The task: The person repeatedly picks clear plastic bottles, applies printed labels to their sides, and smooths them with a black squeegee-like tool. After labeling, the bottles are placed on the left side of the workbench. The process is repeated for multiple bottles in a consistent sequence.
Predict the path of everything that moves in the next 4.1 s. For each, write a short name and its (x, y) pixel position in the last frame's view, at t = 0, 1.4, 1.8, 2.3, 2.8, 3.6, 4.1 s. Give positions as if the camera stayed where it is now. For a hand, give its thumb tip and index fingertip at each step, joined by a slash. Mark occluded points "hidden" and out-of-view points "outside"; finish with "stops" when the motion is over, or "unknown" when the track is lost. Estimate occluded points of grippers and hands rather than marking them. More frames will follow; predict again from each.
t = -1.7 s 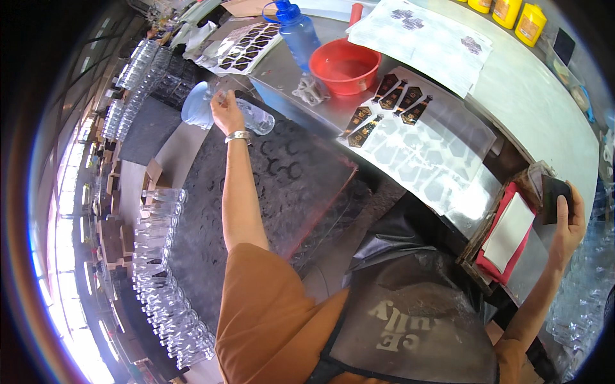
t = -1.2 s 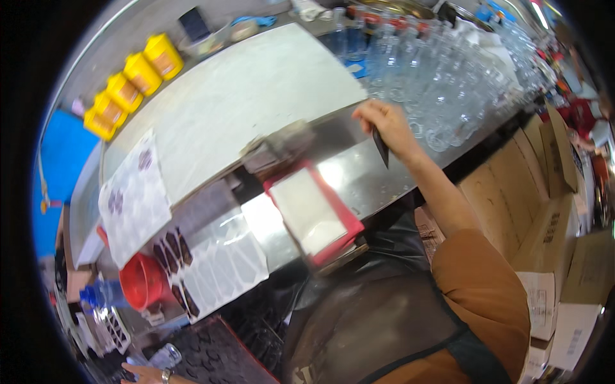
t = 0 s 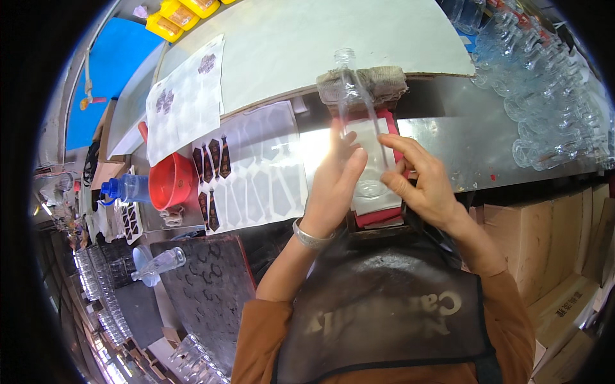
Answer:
clear bottle: (360, 130) (378, 128) (378, 128) (378, 128) (378, 128) (368, 130) (370, 128)
black squeegee: (407, 206) hidden hidden (443, 191) (440, 190) hidden hidden
black tie-shaped label: (225, 158) (225, 158) (225, 154) (249, 183) (261, 193) (269, 198) (371, 117)
black tie-shaped label: (214, 156) (214, 156) (216, 154) (236, 187) (232, 195) (237, 196) (237, 196)
left hand: (363, 154)/(338, 119) (247, 183)/(225, 174) (248, 178)/(228, 166) (280, 219)/(253, 195) (270, 229)/(258, 209) (254, 196)/(266, 192) (377, 168)/(386, 158)
right hand: (384, 174)/(384, 138) (430, 158)/(424, 139) (425, 153)/(419, 135) (429, 147)/(423, 134) (428, 153)/(422, 141) (387, 204)/(394, 142) (401, 159)/(397, 121)

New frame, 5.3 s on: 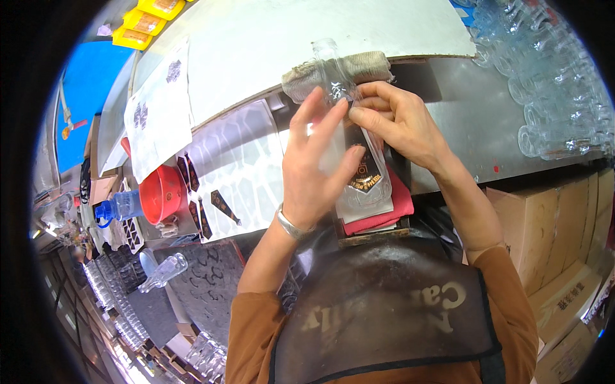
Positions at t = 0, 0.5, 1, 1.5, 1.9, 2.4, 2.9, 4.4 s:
black squeegee: hidden hidden hidden hidden (401, 157) (394, 153) (393, 153) (350, 80)
left hand: (355, 151)/(342, 102) (357, 177)/(322, 126) (354, 168)/(327, 124) (350, 168)/(324, 123) (349, 151)/(331, 103) unknown
right hand: (354, 114)/(356, 94) (380, 160)/(374, 126) (377, 163)/(372, 135) (380, 156)/(372, 133) (355, 90)/(355, 111) (350, 93)/(358, 107) (347, 94)/(355, 105) (357, 67)/(335, 47)

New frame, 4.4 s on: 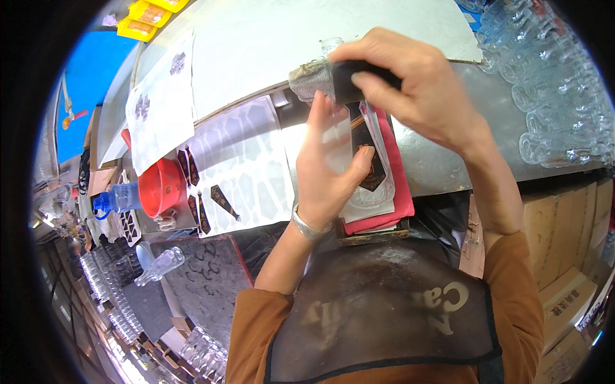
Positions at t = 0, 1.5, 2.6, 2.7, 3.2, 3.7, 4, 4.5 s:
black squeegee: (358, 81) (400, 88) (376, 109) (376, 70) (375, 85) (375, 99) hidden hidden
black tie-shaped label: (365, 151) (366, 146) (368, 147) (368, 146) (366, 148) (358, 147) (361, 148) (359, 124)
left hand: (369, 149)/(315, 92) (368, 159)/(326, 110) (372, 164)/(330, 110) (371, 165)/(331, 112) (368, 207)/(324, 143) (358, 201)/(314, 137) (359, 204)/(321, 139) (364, 207)/(327, 142)
right hand: (366, 68)/(344, 47) (407, 69)/(388, 68) (378, 102)/(363, 81) (378, 71)/(364, 49) (380, 225)/(362, 220) (391, 110)/(379, 93) (413, 210)/(401, 204) (364, 171)/(361, 164)

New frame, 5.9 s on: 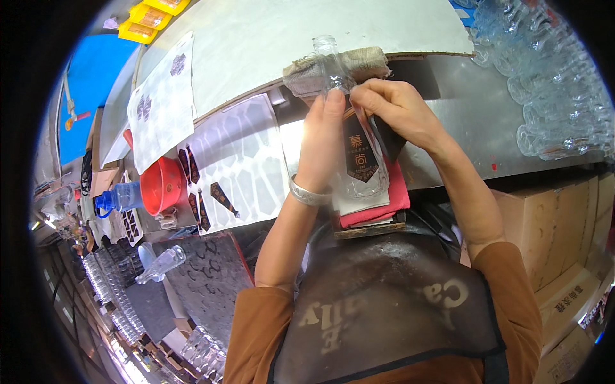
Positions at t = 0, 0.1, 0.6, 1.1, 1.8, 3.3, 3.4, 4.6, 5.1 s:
black squeegee: (389, 137) (395, 130) (327, 97) (377, 156) (420, 217) (440, 174) (439, 173) (438, 186) (439, 187)
black tie-shaped label: (357, 144) (357, 145) (356, 147) (360, 144) (342, 134) stops
transparent barcode label: (178, 64) (178, 64) (178, 64) (178, 64) (178, 64) (178, 64) (178, 64) (181, 89) (186, 101)
left hand: (326, 91)/(350, 96) (322, 93)/(354, 99) (359, 185)/(309, 117) (376, 189)/(326, 128) (373, 196)/(333, 139) (150, 131)/(151, 129) (155, 116)/(154, 113) (185, 90)/(180, 89) (206, 119)/(189, 106)
right hand: (353, 91)/(356, 106) (376, 81)/(366, 92) (339, 89)/(319, 81) (383, 118)/(372, 103) (396, 162)/(395, 148) (429, 133)/(427, 126) (428, 132)/(426, 125) (430, 145)/(430, 135) (431, 145)/(431, 135)

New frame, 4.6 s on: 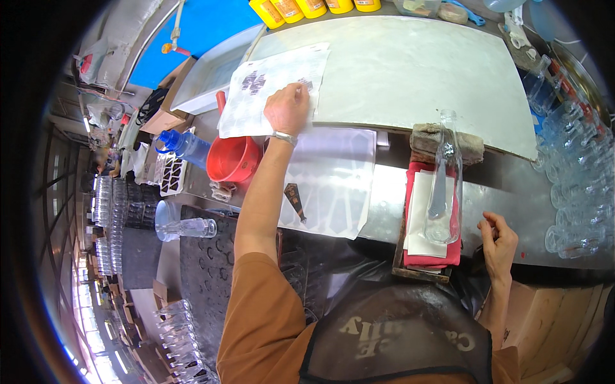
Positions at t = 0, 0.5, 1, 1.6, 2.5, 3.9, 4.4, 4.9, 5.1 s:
black squeegee: (480, 257) (480, 258) hidden hidden hidden (454, 178) (470, 167) (453, 179) (443, 254)
transparent barcode label: (305, 87) (309, 101) (335, 125) (448, 193) (445, 196) (445, 200) (454, 198) (450, 200) (447, 197)
left hand: (306, 90)/(302, 87) (316, 126)/(307, 106) (328, 129)/(330, 122) (436, 239)/(447, 219) (434, 203)/(442, 176) (436, 242)/(418, 172) (440, 240)/(400, 173) (430, 238)/(398, 174) (412, 233)/(385, 169)
right hand: (484, 223)/(486, 215) (484, 223)/(486, 216) (469, 240)/(476, 215) (436, 240)/(454, 207) (451, 204)/(452, 190) (465, 167)/(463, 150) (455, 179)/(451, 169) (464, 191)/(465, 176) (451, 235)/(449, 227)

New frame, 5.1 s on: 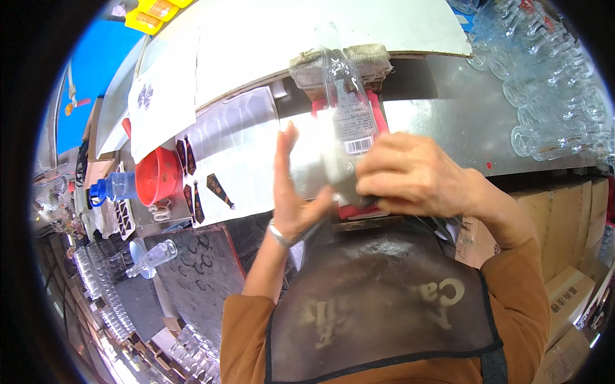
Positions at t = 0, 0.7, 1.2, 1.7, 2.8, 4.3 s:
clear bottle: (350, 110) (347, 110) (349, 108) (360, 106) (146, 273) (156, 282)
black squeegee: (373, 199) (390, 92) (382, 85) (371, 77) (448, 31) (545, 62)
transparent barcode label: (355, 129) (349, 129) (355, 137) (371, 122) hidden hidden
left hand: (336, 181)/(274, 125) (333, 32)/(332, 27) (338, 33)/(331, 32) (346, 36)/(327, 32) (118, 269)/(112, 262) (99, 259)/(97, 261)
right hand: (378, 172)/(368, 163) (392, 106)/(387, 87) (369, 139)/(364, 135) (379, 106)/(369, 97) (464, 18)/(447, 0) unknown

